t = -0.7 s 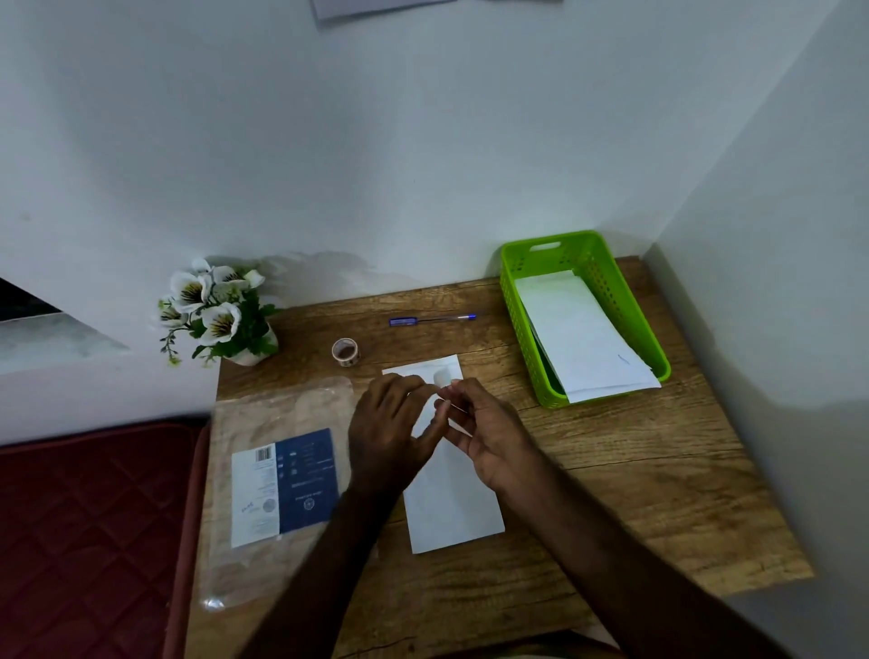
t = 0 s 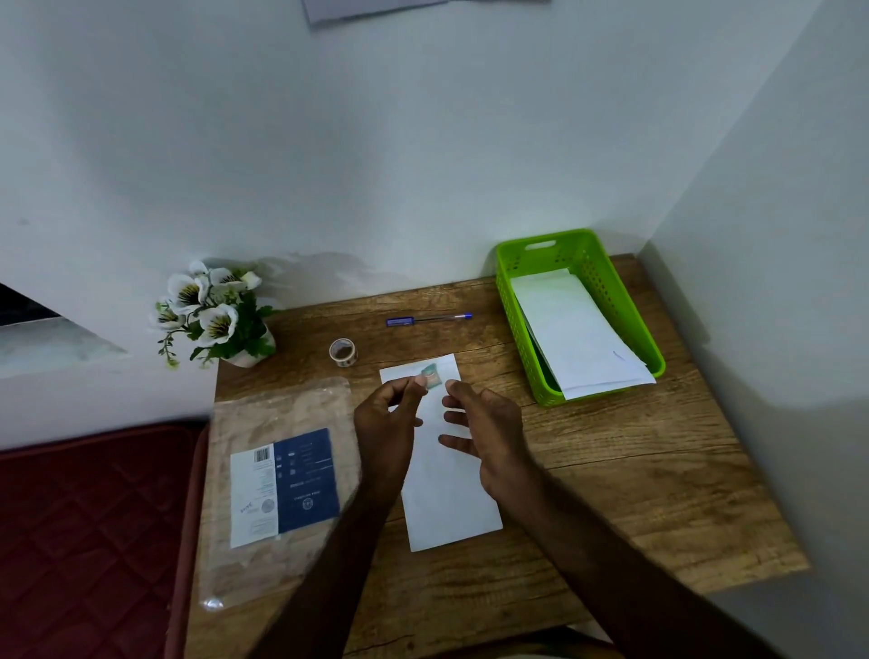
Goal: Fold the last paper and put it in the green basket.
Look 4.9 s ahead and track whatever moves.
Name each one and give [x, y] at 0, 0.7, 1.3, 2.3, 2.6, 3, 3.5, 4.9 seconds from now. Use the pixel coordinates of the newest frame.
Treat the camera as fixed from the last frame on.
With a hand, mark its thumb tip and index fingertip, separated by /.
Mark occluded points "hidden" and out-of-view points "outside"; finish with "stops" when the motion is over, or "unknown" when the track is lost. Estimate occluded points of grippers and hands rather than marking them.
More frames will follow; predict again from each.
small teal stamp sticker: [430, 376] [456, 372] [449, 361] stops
left hand: [417, 374]/[414, 372] [422, 376]/[416, 365] [436, 354]/[429, 362] [442, 360]/[432, 364] [443, 361]/[434, 366] [437, 362]/[437, 368] [437, 358]/[434, 361] [410, 362]/[404, 360]
right hand: [450, 379]/[450, 386] [455, 379]/[456, 389] [446, 363]/[463, 372] [437, 362]/[454, 374] [439, 364]/[455, 387] [446, 378]/[455, 392] [444, 350]/[452, 388] [463, 377]/[459, 392]

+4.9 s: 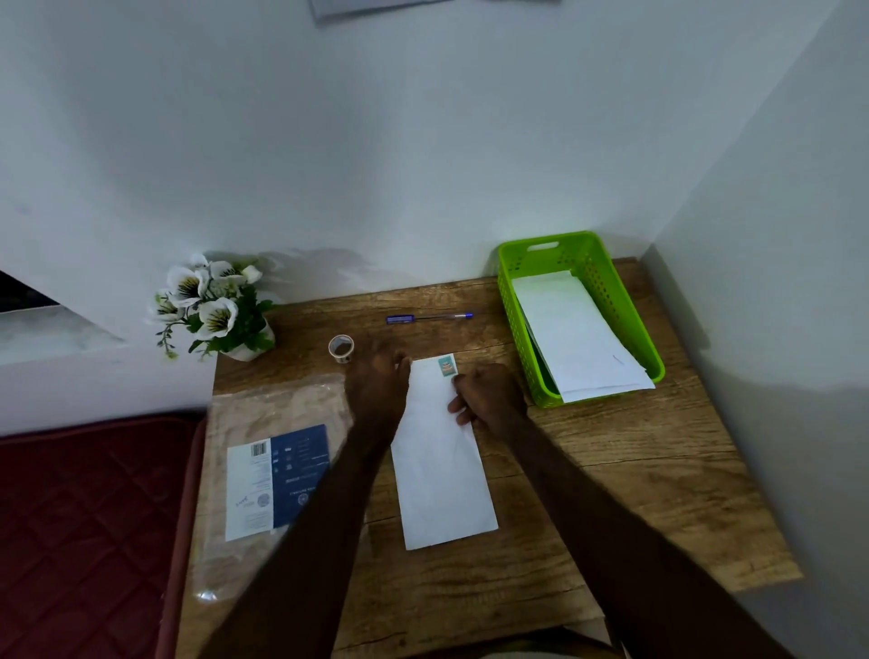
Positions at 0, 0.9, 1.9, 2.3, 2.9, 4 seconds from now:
white folded paper envelope: [436, 450] [436, 450] [428, 442] [429, 409] [514, 364] [585, 325]
small teal stamp sticker: [447, 365] [447, 366] [456, 355] [443, 319] [519, 263] hidden
left hand: [409, 361]/[403, 358] [399, 364]/[392, 364] [391, 353]/[390, 357] [381, 334]/[389, 338] [382, 327]/[402, 330] [385, 352]/[403, 352]
right hand: [461, 377]/[457, 392] [461, 377]/[457, 390] [453, 357]/[454, 384] [444, 417]/[441, 409] [538, 400]/[534, 379] [554, 358]/[555, 336]

